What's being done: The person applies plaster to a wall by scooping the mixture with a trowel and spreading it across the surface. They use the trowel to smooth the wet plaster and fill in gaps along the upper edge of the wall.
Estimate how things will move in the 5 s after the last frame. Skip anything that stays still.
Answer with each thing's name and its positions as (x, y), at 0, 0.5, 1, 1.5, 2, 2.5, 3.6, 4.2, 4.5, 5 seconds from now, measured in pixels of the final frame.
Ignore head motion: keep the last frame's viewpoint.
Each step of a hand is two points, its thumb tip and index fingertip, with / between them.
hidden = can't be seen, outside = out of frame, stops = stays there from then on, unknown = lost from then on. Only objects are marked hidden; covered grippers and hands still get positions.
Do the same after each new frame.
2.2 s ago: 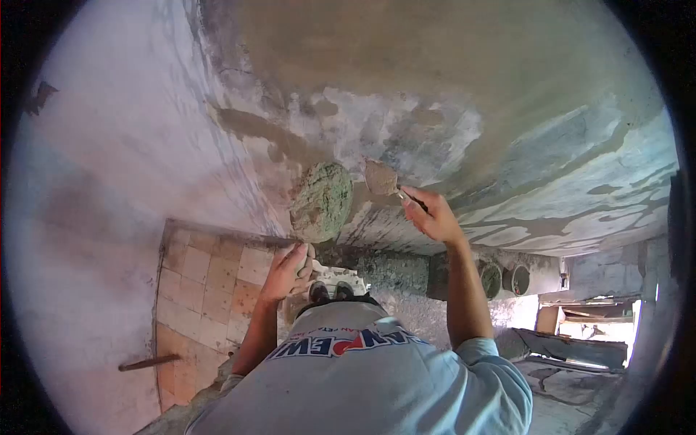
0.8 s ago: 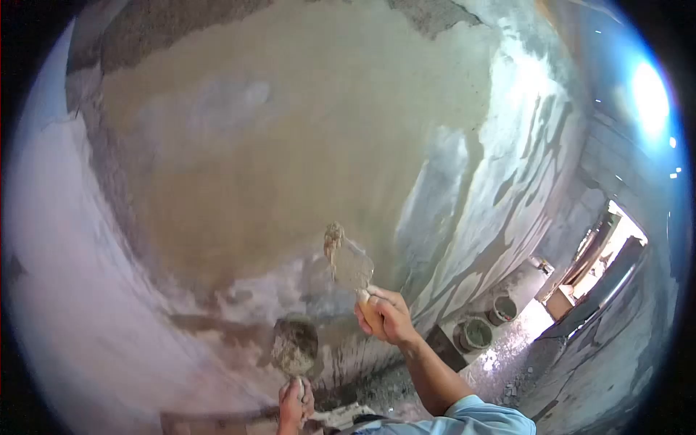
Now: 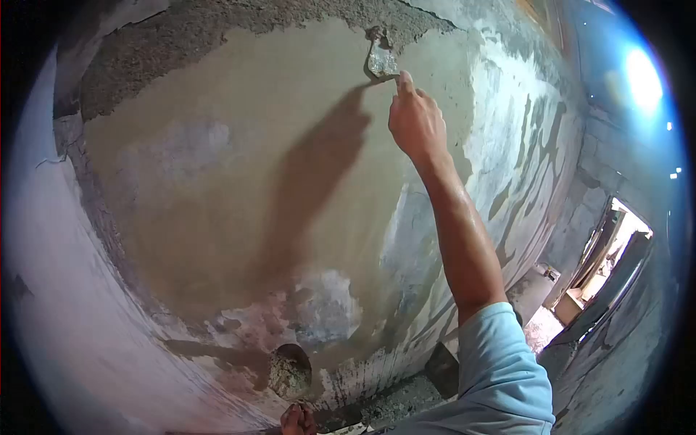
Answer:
small pointed trowel with wooden handle: (383, 64) (402, 80) (385, 80) (384, 58) (404, 56) (418, 47) (390, 67) (361, 228) (344, 367) (334, 392)
large rounded trowel loaded with plaster: (290, 373) (305, 367) (304, 372) (305, 377) (316, 370) (297, 378) (293, 382) (299, 378) (295, 381) (294, 384)
left hand: (293, 406)/(301, 411) (307, 400)/(319, 407) (308, 405)/(318, 411) (309, 409)/(319, 415) (320, 404)/(330, 409) (305, 409)/(316, 413) (298, 415)/(309, 419) (301, 408)/(313, 417) (299, 413)/(312, 420) (297, 416)/(308, 423)
right hand: (399, 100)/(405, 76) (421, 118)/(424, 90) (408, 115)/(406, 89) (403, 86)/(402, 67) (436, 81)/(431, 67) (432, 85)/(424, 75) (404, 95)/(407, 80) (396, 257)/(397, 230) (374, 375)/(370, 376) (357, 398)/(349, 402)

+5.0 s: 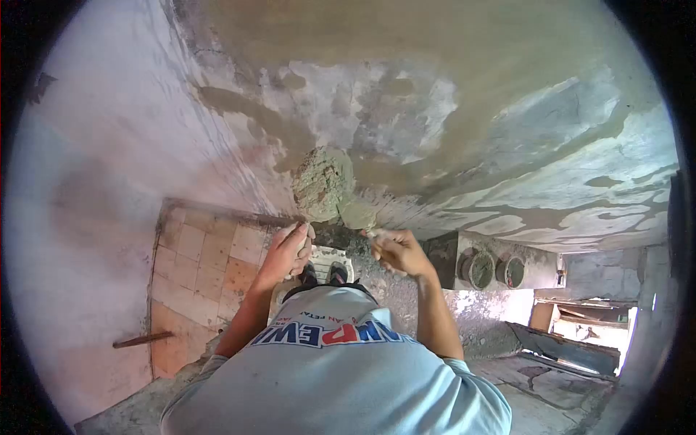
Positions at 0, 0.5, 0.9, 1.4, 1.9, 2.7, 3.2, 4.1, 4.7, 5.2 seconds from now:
small pointed trowel with wooden handle: (360, 217) (404, 184) hidden hidden hidden hidden hidden hidden hidden hidden
large rounded trowel loaded with plaster: (323, 184) (323, 187) (320, 185) (306, 176) (324, 171) (327, 167) (323, 168) (338, 167) (331, 172) (346, 175)
left hand: (304, 225)/(311, 239) (308, 223)/(314, 240) (303, 223)/(301, 247) (297, 222)/(293, 241) (306, 213)/(308, 232) (306, 206)/(317, 213) (298, 212)/(298, 231) (318, 207)/(314, 223) (312, 215)/(314, 228) (326, 213)/(323, 230)
right hand: (379, 240)/(367, 238) (419, 222)/(389, 207) (630, 115)/(624, 84) unknown

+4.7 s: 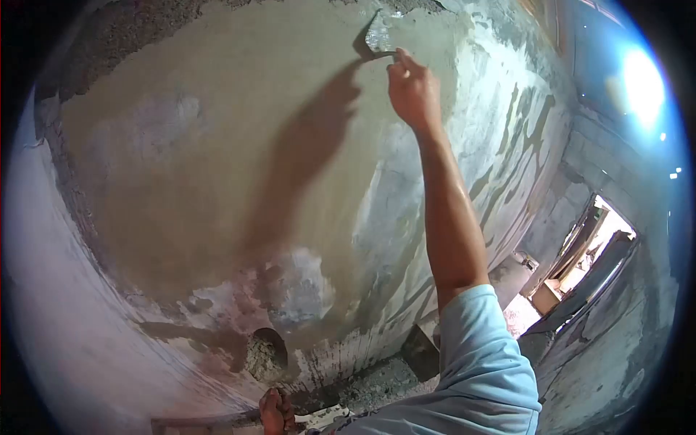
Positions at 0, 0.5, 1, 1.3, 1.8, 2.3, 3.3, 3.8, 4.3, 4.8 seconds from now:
small pointed trowel with wooden handle: (380, 39) (410, 41) (392, 53) (338, 35) (406, 35) (349, 227) (330, 338) (326, 350) (321, 364) (318, 356)
large rounded trowel loaded with plaster: (266, 356) (277, 353) (272, 354) (269, 358) (279, 352) (289, 349) (315, 371) (296, 362) (288, 355) (291, 356)
left hand: (272, 391)/(280, 399) (280, 386)/(286, 398) (274, 387)/(283, 395) (277, 396)/(279, 404) (280, 386)/(289, 391) (289, 383)/(299, 389) (301, 402)/(312, 408) (295, 394)/(306, 398) (293, 386)/(305, 389) (294, 389)/(304, 392)
right hand: (394, 65)/(396, 53) (423, 68)/(428, 54) (410, 82)/(411, 73) (353, 66)/(357, 51) (418, 62)/(422, 48) (378, 262)/(380, 233) (353, 330)/(341, 328) (353, 349)/(344, 343) (344, 372)/(336, 367) (338, 367)/(326, 370)

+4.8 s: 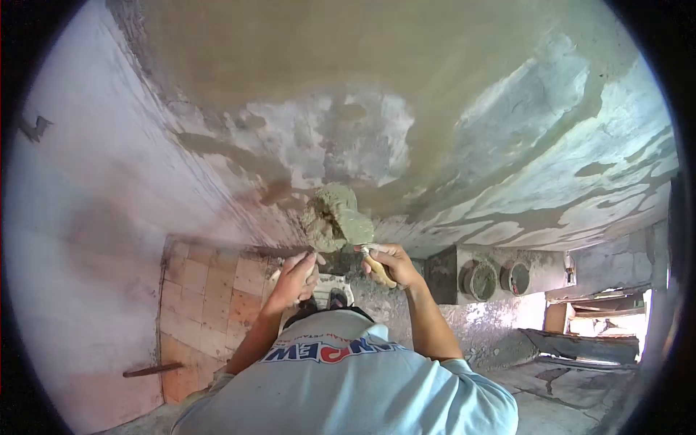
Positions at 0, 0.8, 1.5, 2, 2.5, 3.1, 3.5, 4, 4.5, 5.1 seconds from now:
small pointed trowel with wooden handle: (358, 231) hidden hidden hidden hidden hidden hidden hidden hidden (489, 51)
large rounded trowel loaded with plaster: (328, 216) (305, 210) (301, 196) (313, 199) (314, 192) (309, 203) (311, 200) (319, 209) (324, 203) (299, 204)
left hand: (312, 256)/(321, 264) (294, 247)/(302, 259) (287, 236)/(298, 244) (294, 238)/(301, 243) (294, 234)/(304, 238) (288, 243)/(293, 248) (291, 239)/(303, 241) (294, 247)/(303, 253) (301, 246)/(311, 246) (291, 245)/(292, 263)

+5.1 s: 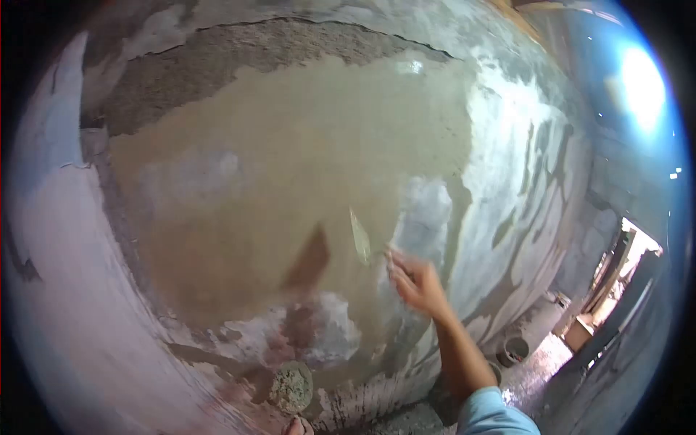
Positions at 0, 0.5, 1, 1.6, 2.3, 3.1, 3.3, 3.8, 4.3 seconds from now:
small pointed trowel with wooden handle: (363, 245) hidden hidden (336, 386) (317, 407) (386, 208) (442, 99) (435, 76) (447, 78)
large rounded trowel loaded with plaster: (290, 387) (300, 394) (296, 396) (291, 398) (278, 384) (273, 389) (263, 392) (260, 387) (274, 381)
left hand: (296, 417)/(301, 428) (311, 426)/(309, 423) unknown
right hand: (392, 270)/(386, 253) (333, 424)/(333, 409) unknown

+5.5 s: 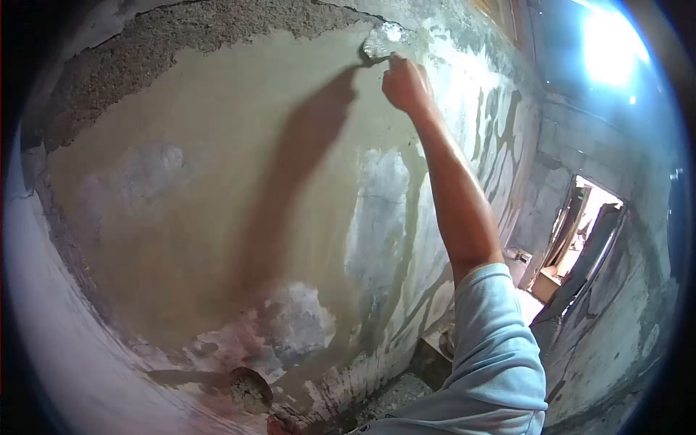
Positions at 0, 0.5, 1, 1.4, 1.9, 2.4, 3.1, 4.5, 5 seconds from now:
small pointed trowel with wooden handle: (378, 47) (355, 237) (307, 382) (299, 402) (296, 388) (401, 117) (379, 32) hidden hidden
large rounded trowel loaded with plaster: (250, 390) (268, 387) (269, 391) (257, 391) (260, 391) (260, 395) (252, 396) hidden hidden
left hand: (269, 419)/(279, 421) (278, 414)/(295, 423) (282, 420)/(293, 425) (275, 418)/(285, 422) (273, 420)/(284, 425) (271, 425)/(283, 433) (268, 430)/(274, 422) unknown
right hand: (392, 73)/(392, 65) (382, 255)/(382, 241) (332, 381)/(333, 387) (324, 405)/(323, 414) (317, 399)/(302, 406) (413, 171)/(395, 158) (377, 53)/(377, 61) unknown

